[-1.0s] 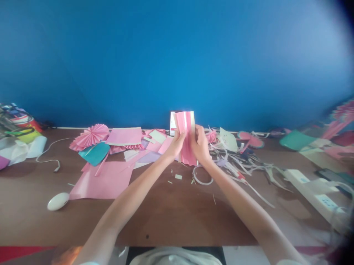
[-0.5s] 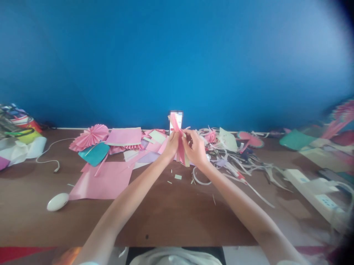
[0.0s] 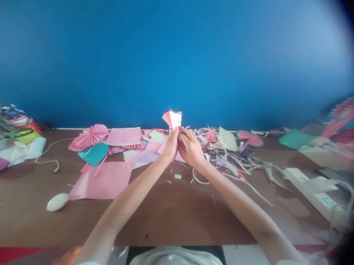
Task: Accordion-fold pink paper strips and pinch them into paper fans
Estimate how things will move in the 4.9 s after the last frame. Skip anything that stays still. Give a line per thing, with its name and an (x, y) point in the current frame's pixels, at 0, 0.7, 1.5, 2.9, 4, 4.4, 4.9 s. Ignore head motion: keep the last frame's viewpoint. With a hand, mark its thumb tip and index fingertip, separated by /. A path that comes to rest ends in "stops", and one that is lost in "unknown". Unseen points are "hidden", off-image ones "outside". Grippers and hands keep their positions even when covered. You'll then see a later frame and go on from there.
pleated pink paper with cream edges: (175, 134) (174, 134) (164, 134) (180, 129) (180, 128) (180, 129) (182, 134)
left hand: (177, 127)/(182, 129) (175, 124)/(180, 131) (151, 112)/(163, 115) (180, 130)/(177, 131) (176, 128)/(175, 130) (177, 129)/(175, 127) (182, 131)/(183, 133)
right hand: (179, 141)/(174, 134) (178, 138)/(181, 140) (175, 144)/(175, 150) (184, 134)/(185, 135) (188, 132)/(190, 135) (185, 135)/(188, 131) (184, 135)/(184, 138)

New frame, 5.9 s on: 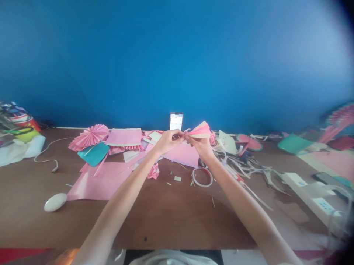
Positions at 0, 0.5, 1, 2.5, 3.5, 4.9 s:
left hand: (186, 137)/(187, 139) (187, 138)/(182, 139) (188, 137)/(188, 136) (188, 136)/(188, 135) (188, 136)/(190, 136) (179, 132)/(178, 128)
right hand: (186, 136)/(187, 137) (189, 135)/(194, 133) (191, 132)/(192, 134) (190, 134)/(189, 132) (188, 136)/(186, 135) (198, 130)/(197, 130)

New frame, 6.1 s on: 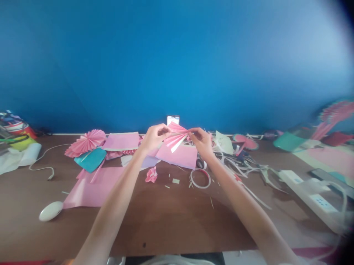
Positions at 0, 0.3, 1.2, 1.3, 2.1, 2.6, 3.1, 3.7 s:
left hand: (172, 134)/(171, 134) (173, 134)/(171, 133) (170, 131)/(171, 127) (172, 133)/(172, 128) (182, 141)/(183, 138) (175, 138)/(176, 134) (173, 137)/(172, 135) (173, 131)/(171, 137)
right hand: (189, 133)/(189, 132) (189, 133)/(189, 131) (189, 133)/(190, 128) (189, 132)/(189, 128) (181, 141)/(182, 132) (186, 136)/(187, 135) stops

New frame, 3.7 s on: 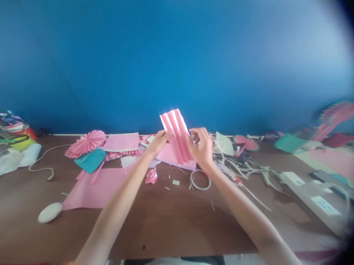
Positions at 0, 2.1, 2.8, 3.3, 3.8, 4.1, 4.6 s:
pleated pink paper with cream edges: (178, 137) (176, 143) (195, 130) (196, 129) (195, 130) (188, 144) (181, 149)
flat pink sheet with cream edges: (121, 142) (121, 142) (121, 142) (118, 143) (119, 141) (137, 124) (157, 123)
left hand: (173, 132)/(171, 138) (170, 134)/(167, 134) (160, 139)/(159, 140) (142, 145)/(131, 136) (131, 142)/(130, 140) (130, 122)/(135, 120) (160, 125)/(163, 123)
right hand: (187, 138)/(186, 134) (185, 137)/(184, 141) (205, 129)/(204, 130) (205, 130)/(206, 128) (203, 132)/(203, 130) (194, 138)/(192, 137) (187, 145)/(187, 142)

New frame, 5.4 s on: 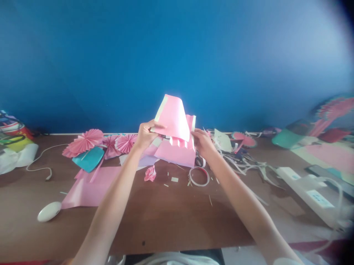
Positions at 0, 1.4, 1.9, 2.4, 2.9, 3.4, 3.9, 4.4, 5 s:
pleated pink paper with cream edges: (189, 132) (176, 146) (182, 152) (182, 151) (182, 150) (183, 151) (185, 150) (182, 138) (181, 138)
flat pink sheet with cream edges: (173, 119) (179, 122) (174, 125) (171, 130) (170, 134) (171, 134) (171, 137) (160, 122) (154, 131)
left hand: (162, 132)/(166, 127) (162, 130)/(163, 120) (159, 128)/(160, 120) (157, 127)/(158, 124) (156, 129)/(157, 126) (159, 131)/(158, 122) (162, 137)/(165, 128) (149, 125)/(149, 119) unknown

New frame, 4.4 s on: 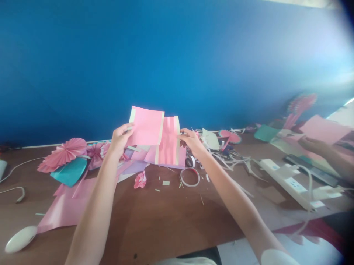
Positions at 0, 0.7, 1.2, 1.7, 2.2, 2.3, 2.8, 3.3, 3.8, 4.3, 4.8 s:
pleated pink paper with cream edges: (169, 141) (168, 141) (165, 143) (164, 146) (164, 158) (164, 158) (166, 149) (166, 148) (165, 148) (166, 146) (163, 143)
flat pink sheet with cream edges: (146, 127) (140, 137) (134, 147) stops
right hand: (178, 137)/(178, 135) (177, 137)/(178, 136) (174, 139)/(175, 138) (172, 139)/(174, 140) (172, 139)/(176, 142) (173, 139)/(175, 140) (172, 140)/(173, 135) (172, 138)/(174, 133) (170, 139)/(172, 136) (170, 140)/(172, 137) (168, 140)/(173, 145)

